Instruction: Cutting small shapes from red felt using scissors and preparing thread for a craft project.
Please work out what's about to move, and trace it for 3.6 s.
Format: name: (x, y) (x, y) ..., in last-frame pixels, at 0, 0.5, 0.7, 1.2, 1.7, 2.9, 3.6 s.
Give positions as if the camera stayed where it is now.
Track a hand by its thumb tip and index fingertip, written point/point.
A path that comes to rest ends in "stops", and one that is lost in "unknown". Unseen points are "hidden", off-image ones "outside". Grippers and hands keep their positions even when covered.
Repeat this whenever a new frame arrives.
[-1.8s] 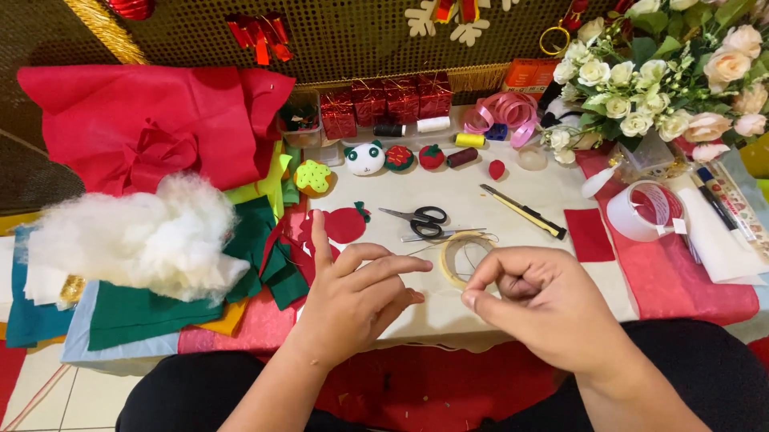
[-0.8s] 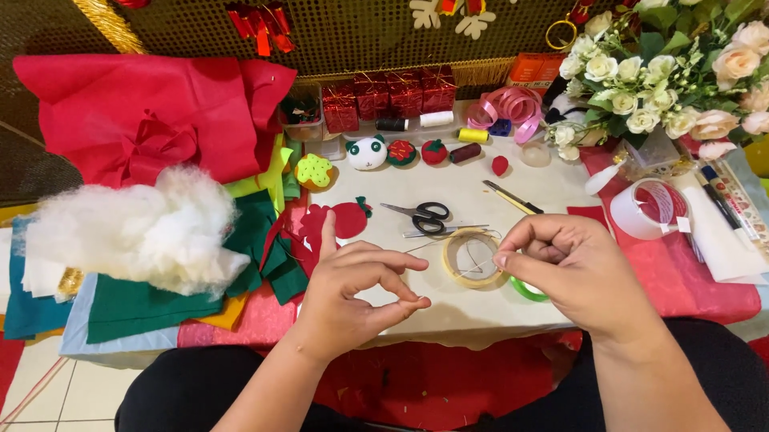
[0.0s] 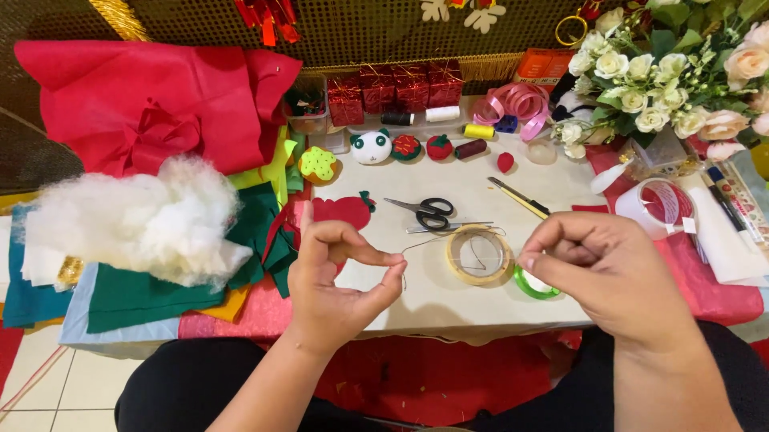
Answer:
white thread with needle: (460, 260) (490, 292) (491, 292) (483, 233) (535, 273) (596, 313) (583, 302)
left hand: (397, 262)/(357, 250) (438, 310)/(443, 311) (445, 349)/(445, 346) (356, 259)/(348, 267) (423, 325)/(417, 325) (448, 383)/(447, 382) (448, 380)/(449, 381)
right hand: (520, 258)/(524, 267) (531, 269)/(538, 277) (524, 243)/(529, 250) (630, 209)/(579, 193) (653, 216)/(608, 138) outside/(766, 164) (754, 212)/(730, 219)

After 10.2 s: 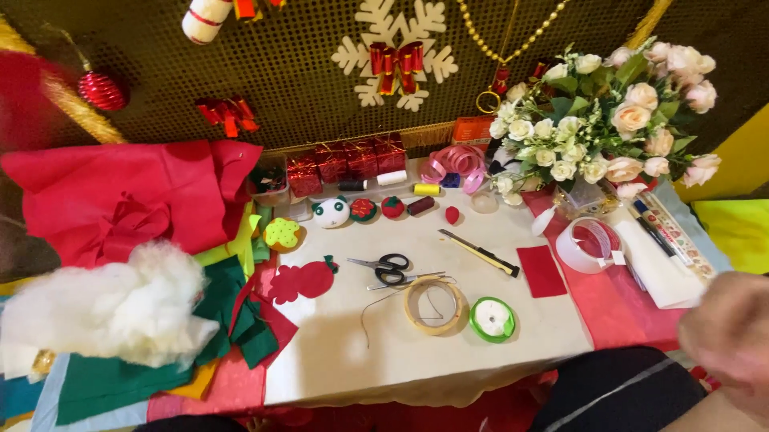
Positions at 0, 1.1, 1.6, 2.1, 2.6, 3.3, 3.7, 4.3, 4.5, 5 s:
red felt semicircle: hidden (359, 289) (357, 290) (357, 290) (357, 290) (357, 290) (363, 289) (342, 248) (354, 262) (389, 301)
small red felt strawberry: (452, 215) (452, 215) (452, 215) (452, 215) (452, 215) (477, 249) (468, 250) (457, 253) stops
left hand: (70, 129)/(19, 111) (340, 318)/(350, 288) (258, 325)/(251, 287) (287, 314)/(274, 275) (313, 313)/(317, 278) (346, 300)/(346, 273) (353, 290)/(361, 273) (337, 265)/(306, 231) (346, 284)/(315, 255) (376, 318)/(372, 278)

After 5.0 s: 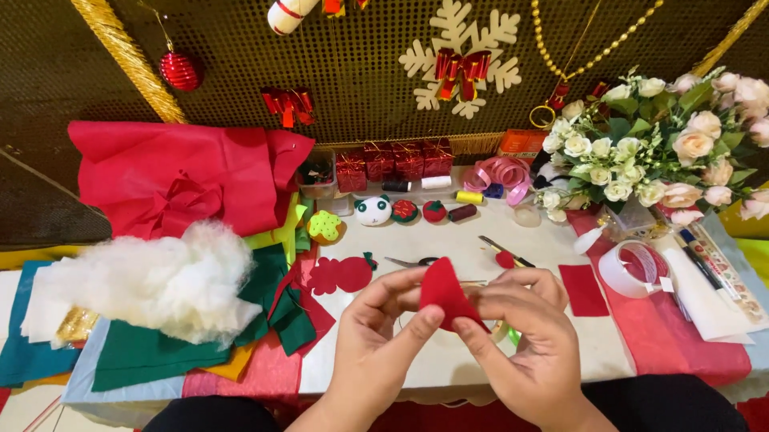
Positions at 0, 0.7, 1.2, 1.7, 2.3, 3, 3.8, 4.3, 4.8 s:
red felt semicircle: (446, 295) (423, 290) (401, 278) (388, 275) (374, 263) (418, 290) (369, 258) stops
black-handled scissors: (417, 264) (417, 264) (417, 264) (421, 241) (427, 213) (435, 286) (418, 282) stops
left hand: (437, 310)/(429, 272) (410, 289)/(404, 279) (389, 278)/(369, 260) (377, 272)/(351, 265) (364, 265)/(323, 241) (406, 287)/(389, 255) (360, 258)/(319, 264) (368, 267)/(323, 271) (368, 266)/(327, 270)
right hand: (455, 319)/(458, 313) (484, 260)/(477, 256) (522, 260)/(523, 254) (392, 253)/(403, 263) (424, 211)/(447, 169) (434, 315)/(417, 280) (398, 318)/(426, 285) (389, 317)/(429, 294) (386, 316)/(423, 306)

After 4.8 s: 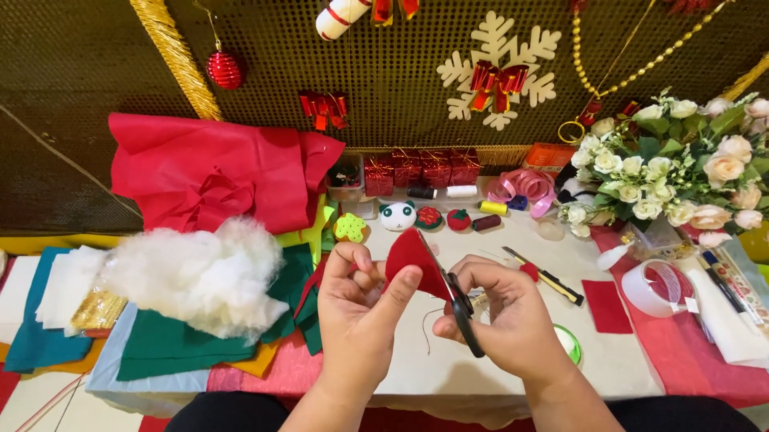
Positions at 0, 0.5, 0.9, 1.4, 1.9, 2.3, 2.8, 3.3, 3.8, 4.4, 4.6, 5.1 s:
red felt semicircle: (416, 262) (420, 262) (416, 261) (414, 249) (413, 248) (416, 261) (421, 262) (421, 255) (414, 260) (425, 246) (448, 225) (432, 245)
black-handled scissors: (452, 292) (458, 287) (511, 286) (490, 255) (498, 250) (500, 250) (502, 247) (504, 249) (488, 262) (515, 255) (547, 233) (523, 254)
left hand: (411, 271)/(370, 272) (416, 271)/(374, 275) (404, 263)/(390, 263) (411, 264)/(403, 233) (404, 262)/(405, 237) (400, 262)/(409, 265) (408, 266)/(404, 253) (402, 260)/(401, 257) (393, 254)/(399, 256) (400, 253)/(401, 238) (362, 246)/(360, 225) (429, 272)/(411, 228)
right hand: (425, 321)/(461, 313) (434, 310)/(468, 306) (439, 299)/(487, 256) (432, 260)/(481, 224) (420, 263)/(481, 226) (425, 267)/(442, 256) (433, 266)/(483, 218) (436, 264)/(483, 224) (422, 288)/(468, 242) (452, 261)/(500, 229) (477, 245)/(527, 207) (460, 264)/(492, 234)

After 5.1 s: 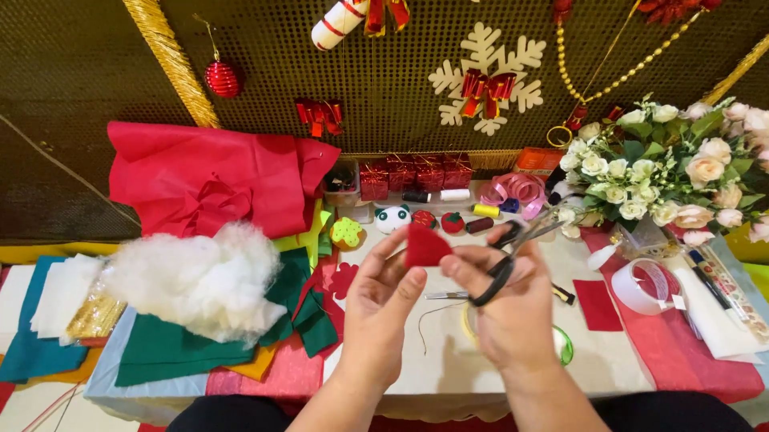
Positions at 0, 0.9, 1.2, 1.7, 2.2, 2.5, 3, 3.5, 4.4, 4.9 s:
red felt semicircle: (425, 246) (224, 146) (210, 150) (223, 157) (208, 160) (209, 156) (213, 167) (231, 172) (248, 184) (248, 190)
black-handled scissors: (511, 252) (276, 105) (278, 121) (284, 147) (285, 156) (282, 152) (284, 157) (292, 160) (303, 165) (302, 166)
left hand: (423, 272)/(406, 231) (222, 160)/(233, 165) (211, 178)/(188, 202) (222, 181)/(198, 232) (209, 187)/(192, 189) (224, 184)/(203, 181) (231, 179)/(211, 183) (242, 183)/(225, 181) (245, 183)/(237, 189) (249, 188)/(237, 191)
right hand: (453, 264)/(483, 235) (232, 137)/(278, 119) (233, 144)/(274, 134) (232, 155)/(250, 160) (237, 163)/(248, 165) (231, 163)/(239, 163) (235, 173)/(237, 161) (242, 169)/(279, 161) (250, 170)/(286, 158) (247, 168)/(286, 155)

